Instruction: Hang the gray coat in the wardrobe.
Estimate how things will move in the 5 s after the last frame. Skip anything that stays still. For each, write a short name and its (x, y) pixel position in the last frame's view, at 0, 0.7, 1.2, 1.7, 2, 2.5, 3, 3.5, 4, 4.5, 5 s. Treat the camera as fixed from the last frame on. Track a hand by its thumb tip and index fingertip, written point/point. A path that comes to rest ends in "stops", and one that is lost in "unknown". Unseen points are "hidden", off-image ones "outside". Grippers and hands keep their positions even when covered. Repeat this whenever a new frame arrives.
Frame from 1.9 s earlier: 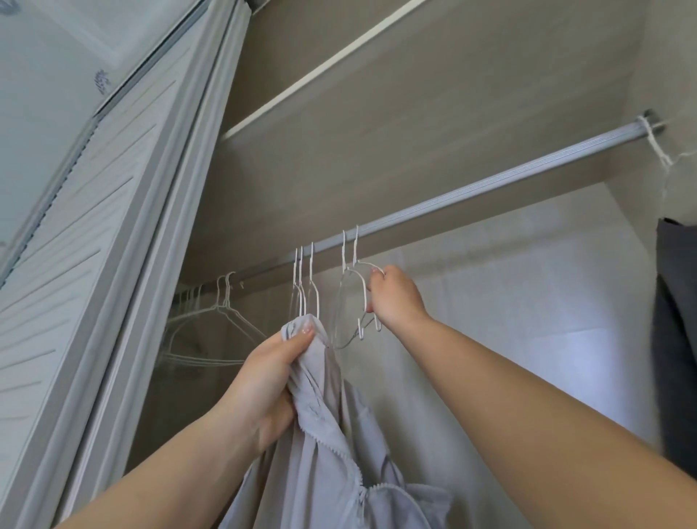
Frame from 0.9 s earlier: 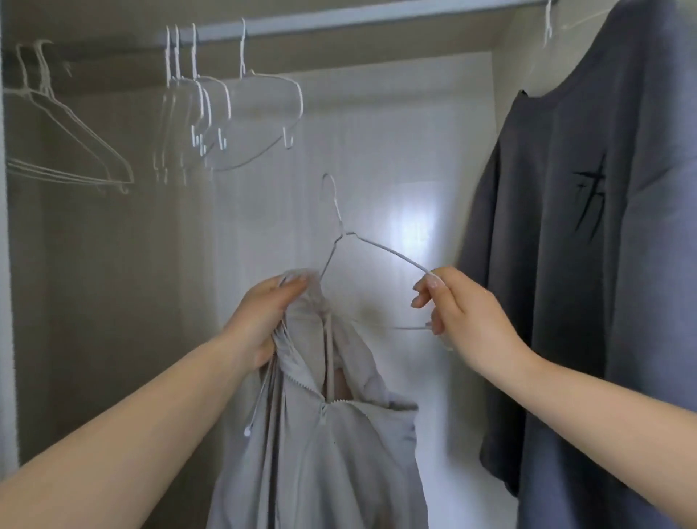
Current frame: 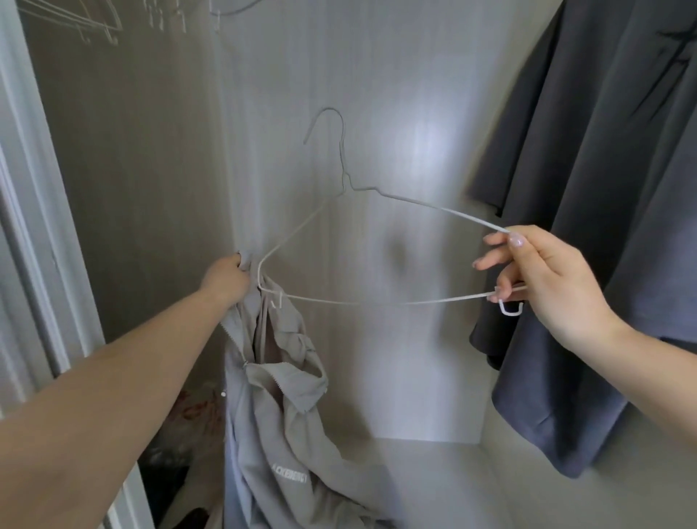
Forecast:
gray hooded coat: (281, 420) (330, 402) (339, 395) (337, 398) (358, 402) (380, 423) (391, 406) (393, 390) (370, 399) (337, 396) (317, 400)
white wire hanger: (351, 213) (346, 248) (360, 239) (340, 247) (316, 277) (376, 297) (396, 284) (383, 239) (382, 240) (337, 207) (311, 196)
left hand: (241, 271)/(246, 271) (338, 224)/(326, 243) (345, 216)/(345, 237) (326, 221)/(316, 237) (303, 254)/(289, 276) (380, 283)/(343, 299) (357, 289)/(323, 303) (335, 249)/(293, 277) (392, 237)/(389, 235) (321, 226)/(334, 210) (300, 198)/(309, 202)
right hand: (513, 233)/(487, 243) (472, 268)/(448, 269) (379, 407)/(370, 352) (382, 441)/(388, 427) (439, 371)/(443, 360) (423, 350)/(432, 346) (455, 349)/(478, 344) (458, 304)/(452, 265) (358, 298)/(360, 296) (401, 349)/(402, 355) (374, 394)/(377, 373)

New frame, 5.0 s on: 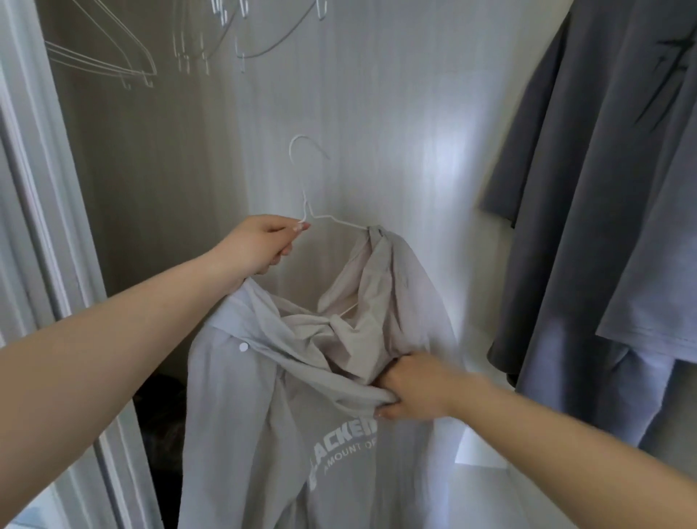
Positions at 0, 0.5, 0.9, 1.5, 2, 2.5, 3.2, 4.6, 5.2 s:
gray hooded coat: (316, 414) (317, 409) (321, 415) (328, 404) (347, 389) (425, 336) (598, 90) (630, 75) (630, 75)
white wire hanger: (310, 218) (313, 234) (338, 235) (355, 215) (319, 211) (420, 155) outside outside hidden
left hand: (299, 221)/(309, 224) (307, 238)/(313, 240) (324, 238)/(337, 242) (338, 221)/(355, 224) (320, 218)/(332, 208) (442, 160)/(439, 157) (624, 27)/outside (612, 133)/(603, 106) (296, 303)/(301, 293)
right hand: (375, 410)/(380, 390) (439, 352)/(459, 358) (438, 366)/(445, 366) (365, 346)/(374, 339) (386, 322)/(385, 329) (467, 232)/(452, 228) outside outside (278, 264)/(267, 249)

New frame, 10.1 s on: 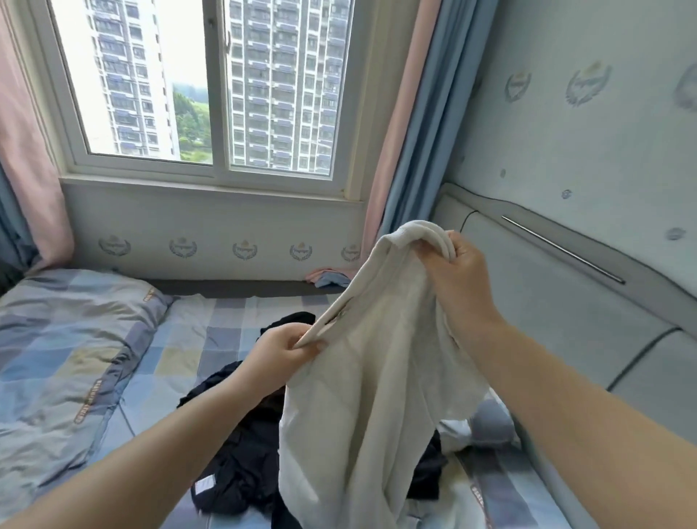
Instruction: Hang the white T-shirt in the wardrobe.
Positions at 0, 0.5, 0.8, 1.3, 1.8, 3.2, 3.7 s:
white T-shirt: (370, 382) (373, 446) outside hidden hidden hidden hidden
left hand: (323, 343)/(313, 355) (314, 337)/(311, 342) (337, 361)/(348, 375) unknown
right hand: (412, 239)/(420, 255) (512, 330)/(501, 340) outside unknown

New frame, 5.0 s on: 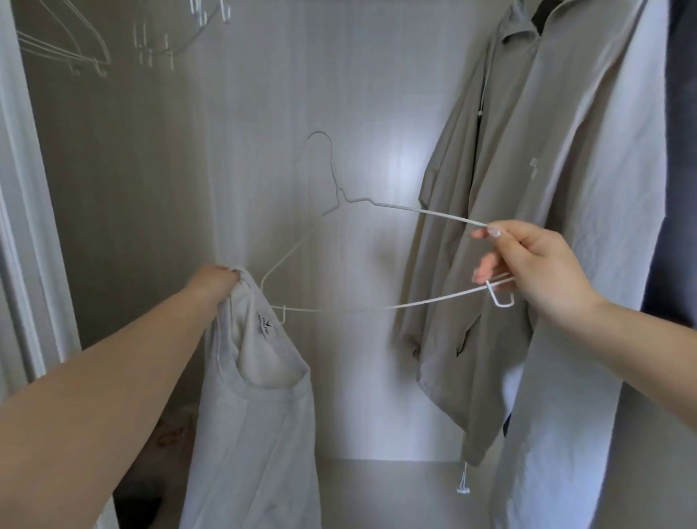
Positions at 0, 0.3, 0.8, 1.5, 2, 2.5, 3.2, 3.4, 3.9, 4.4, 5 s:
white T-shirt: (256, 420) (246, 419) (277, 407) (321, 387) (298, 393) (329, 414) (344, 409) (344, 401) (346, 385) (399, 280) (481, 131)
white wire hanger: (344, 218) (354, 224) (335, 235) (329, 236) (302, 231) (305, 268) (319, 257) (331, 247) (353, 219) (396, 112) outside
left hand: (235, 275)/(237, 281) (225, 275)/(227, 276) (287, 256)/(290, 258) (312, 212)/(300, 234) (277, 203)/(280, 220) (291, 246)/(277, 271) (313, 252)/(296, 268) (275, 265)/(268, 271) (284, 232)/(257, 260) (345, 146)/(321, 152) outside
right hand: (490, 223)/(470, 236) (510, 234)/(489, 247) (473, 247)/(455, 260) (424, 318)/(397, 318) (358, 388)/(370, 388) (391, 343)/(399, 336) (382, 315)/(385, 313) (403, 305)/(417, 303) (410, 282)/(402, 250) (447, 186)/(443, 175) outside

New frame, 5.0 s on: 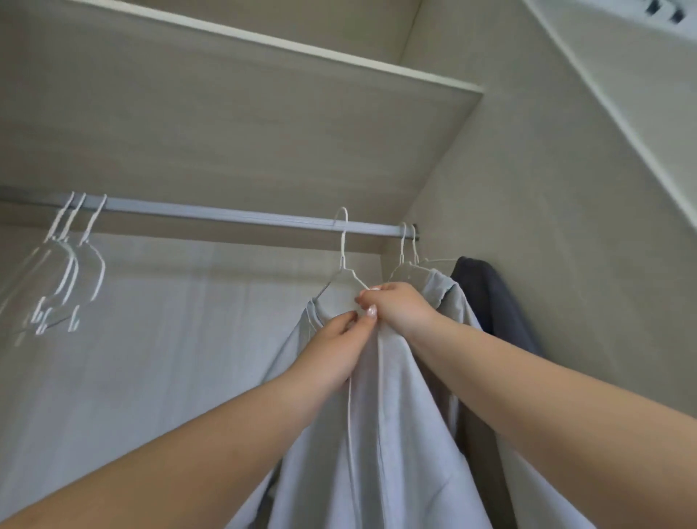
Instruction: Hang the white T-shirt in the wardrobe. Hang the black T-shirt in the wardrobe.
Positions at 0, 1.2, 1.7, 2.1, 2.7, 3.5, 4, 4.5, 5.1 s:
white T-shirt: (365, 436) (405, 392) (423, 371) hidden hidden hidden hidden hidden hidden
white wire hanger: (344, 270) (399, 274) (414, 270) hidden hidden hidden hidden hidden hidden
left hand: (371, 305)/(381, 313) (419, 312)/(417, 301) (210, 402)/(227, 404) unknown
right hand: (360, 304)/(353, 303) (393, 245)/(395, 237) (193, 322)/(189, 321) unknown

